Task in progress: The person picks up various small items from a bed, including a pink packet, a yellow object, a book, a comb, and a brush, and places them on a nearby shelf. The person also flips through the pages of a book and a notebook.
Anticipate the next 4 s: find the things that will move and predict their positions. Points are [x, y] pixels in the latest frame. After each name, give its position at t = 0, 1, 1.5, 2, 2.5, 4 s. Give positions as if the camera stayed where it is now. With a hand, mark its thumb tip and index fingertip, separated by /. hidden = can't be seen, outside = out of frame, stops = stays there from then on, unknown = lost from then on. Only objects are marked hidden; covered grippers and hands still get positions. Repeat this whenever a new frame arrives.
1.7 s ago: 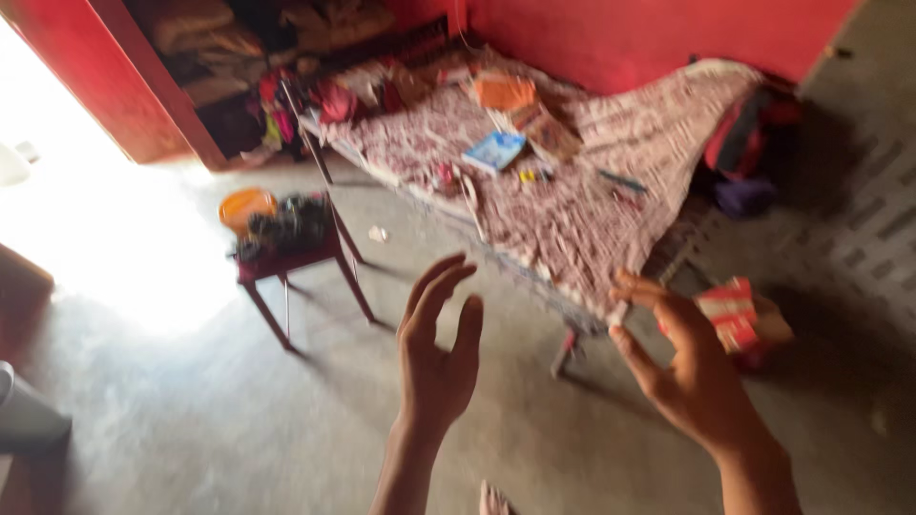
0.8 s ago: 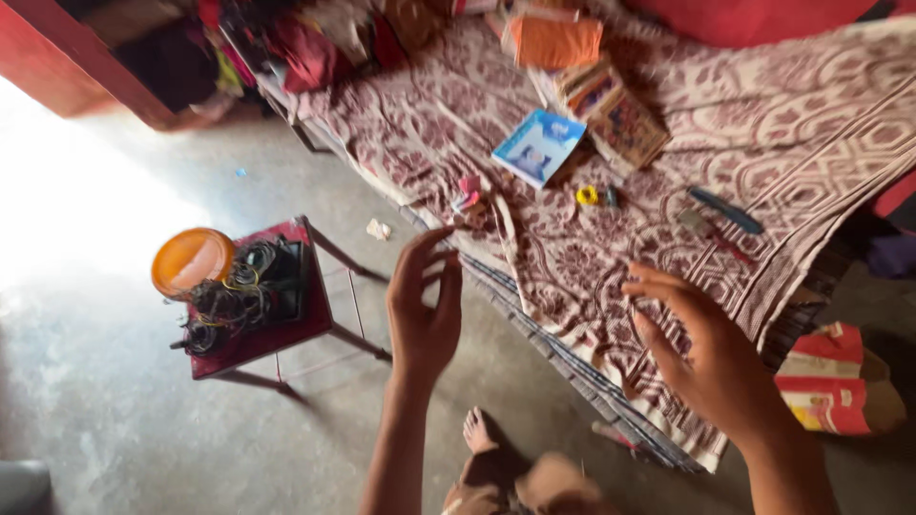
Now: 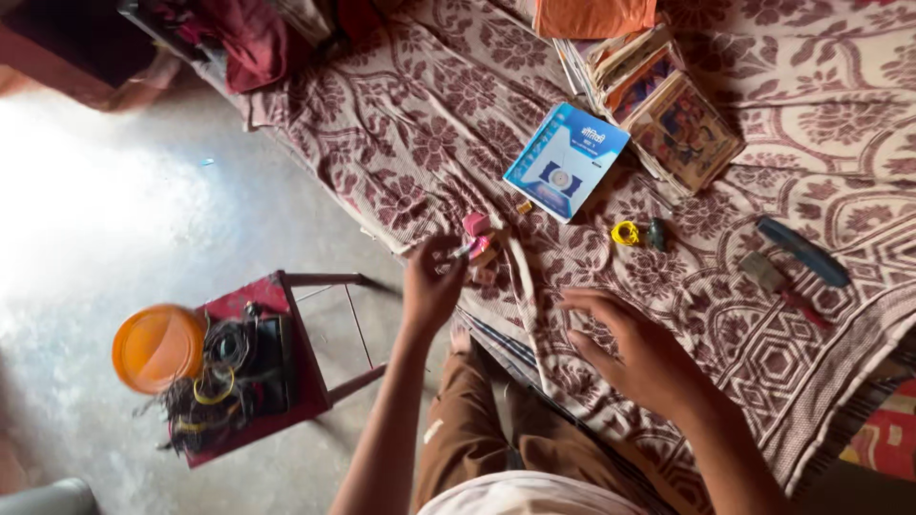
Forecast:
pink tube and small carton bunch: [479, 250] [492, 257] [540, 214] [615, 209] [631, 194] [603, 237]
left hand: [464, 258]/[457, 237] [503, 274]/[484, 265] [548, 225]/[550, 219] [616, 195]/[626, 203] [634, 216]/[629, 159] [490, 194]/[495, 197]
right hand: [571, 339]/[564, 307] [533, 267]/[537, 262] [581, 240]/[589, 227] [633, 255]/[627, 231] [657, 209]/[636, 188] [610, 219]/[589, 221]

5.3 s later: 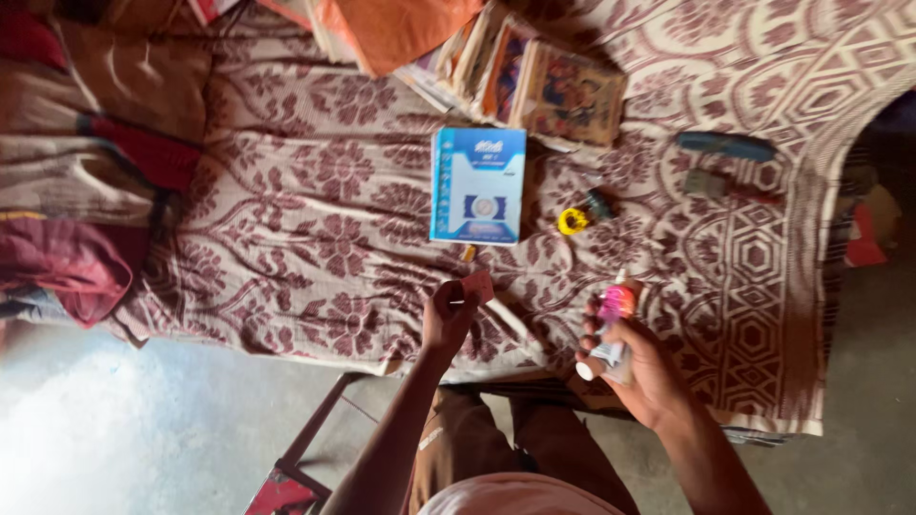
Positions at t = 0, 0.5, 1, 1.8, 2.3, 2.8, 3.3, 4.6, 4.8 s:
pink paper packet: [477, 286] [671, 312] [667, 341] [627, 411] [543, 499] outside outside outside outside
pink tube and small carton bunch: [613, 326] [691, 320] [688, 340] [684, 391] [676, 461] outside outside outside outside
left hand: [475, 295]/[471, 291] [661, 336]/[653, 302] [686, 372]/[647, 305] [609, 407]/[621, 409] [536, 481]/[539, 450] outside outside outside outside
right hand: [602, 332]/[589, 317] [685, 315]/[658, 313] [670, 343]/[661, 345] [668, 407]/[652, 394] [705, 450]/[628, 431] outside outside outside outside

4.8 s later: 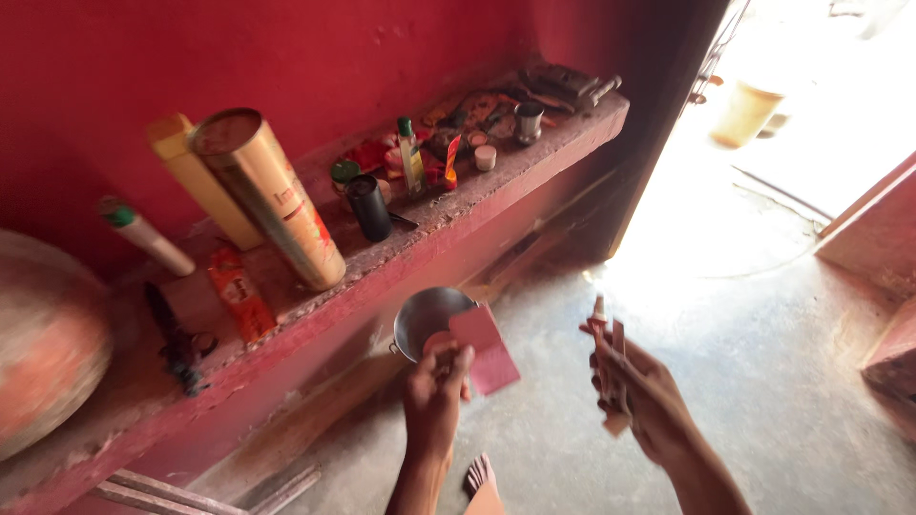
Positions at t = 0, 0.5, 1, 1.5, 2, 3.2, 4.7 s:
pink paper packet: [484, 349] [505, 204] [502, 163] [486, 151] [493, 143] stops
pink tube and small carton bunch: [610, 365] [562, 208] [541, 153] [527, 151] [516, 151] [490, 139] hidden
left hand: [468, 353]/[470, 350] [492, 202]/[495, 211] [496, 158]/[493, 165] [479, 151]/[473, 156] [502, 139]/[500, 147] [516, 146]/[503, 141] [519, 83]/[512, 75]
right hand: [605, 346]/[583, 332] [556, 185]/[544, 197] [534, 141]/[533, 156] [521, 138]/[520, 153] [513, 139]/[508, 144] [511, 126]/[498, 144] [539, 85]/[526, 73]

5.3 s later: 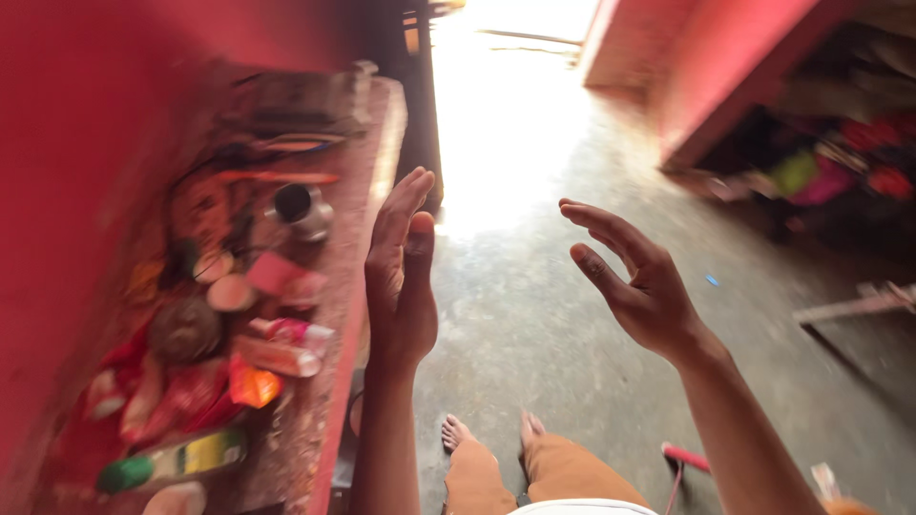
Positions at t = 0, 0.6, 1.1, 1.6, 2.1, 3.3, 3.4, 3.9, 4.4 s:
left hand: [426, 217]/[429, 177] outside outside outside unknown
right hand: [575, 257]/[566, 213] outside outside unknown

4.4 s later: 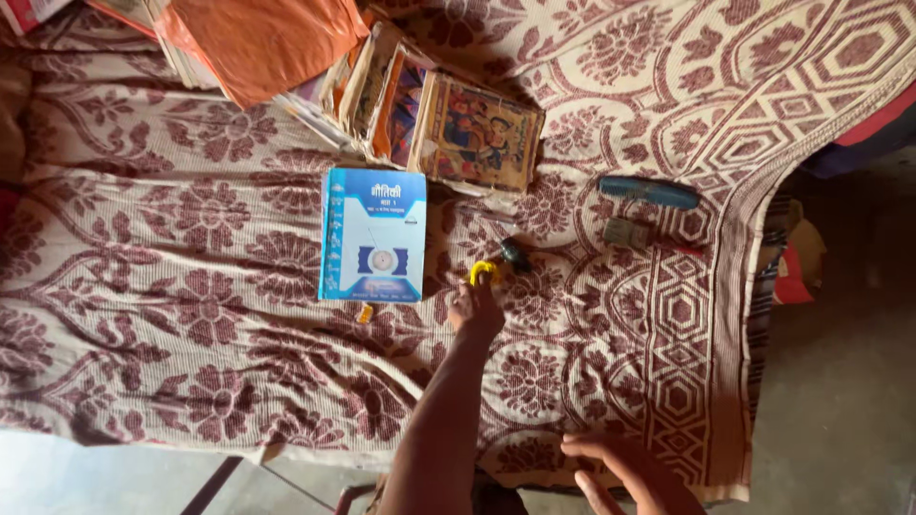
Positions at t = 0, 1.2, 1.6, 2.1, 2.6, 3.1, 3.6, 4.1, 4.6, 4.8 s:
yellow wire coil: [484, 273] outside outside outside outside outside outside outside outside outside
left hand: [496, 311]/[481, 277] outside unknown
right hand: [580, 473]/[564, 440] outside outside outside outside outside outside outside outside outside

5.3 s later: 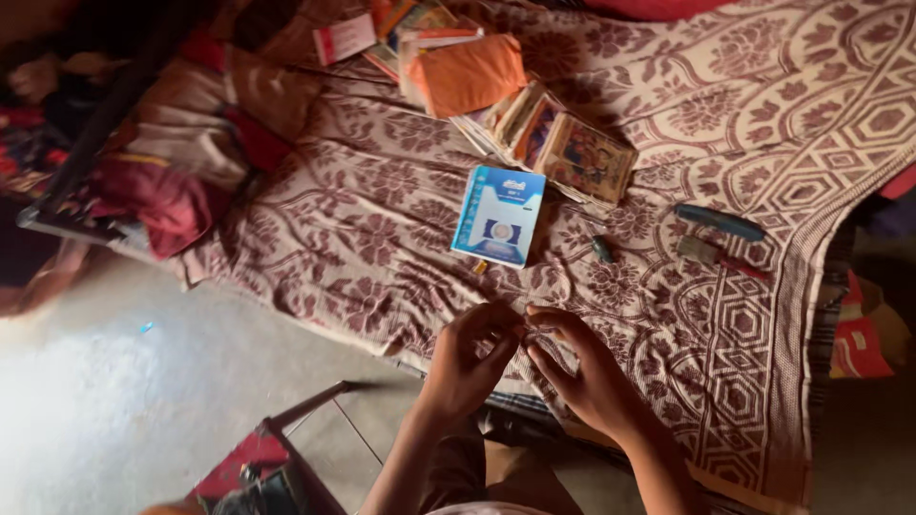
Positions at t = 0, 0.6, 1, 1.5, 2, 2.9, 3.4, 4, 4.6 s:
blue textbook: [498, 216] [498, 216] [501, 215] [507, 225] [522, 212] [574, 290] [484, 312] [420, 248] [367, 224]
left hand: [518, 333]/[523, 319] [481, 211]/[465, 213] [504, 236]/[457, 223] [496, 248]/[460, 245] [524, 234]/[510, 232] [539, 313]/[558, 279] [321, 340]/[353, 268] [396, 266]/[400, 230] [338, 234]/[334, 224]
right hand: [530, 354]/[528, 319] [546, 202]/[548, 185] [540, 212]/[541, 196] [557, 271]/[556, 253] [621, 282]/[609, 271] [636, 264]/[578, 260] [517, 293]/[484, 292] [463, 227]/[467, 230] [399, 229]/[437, 231]

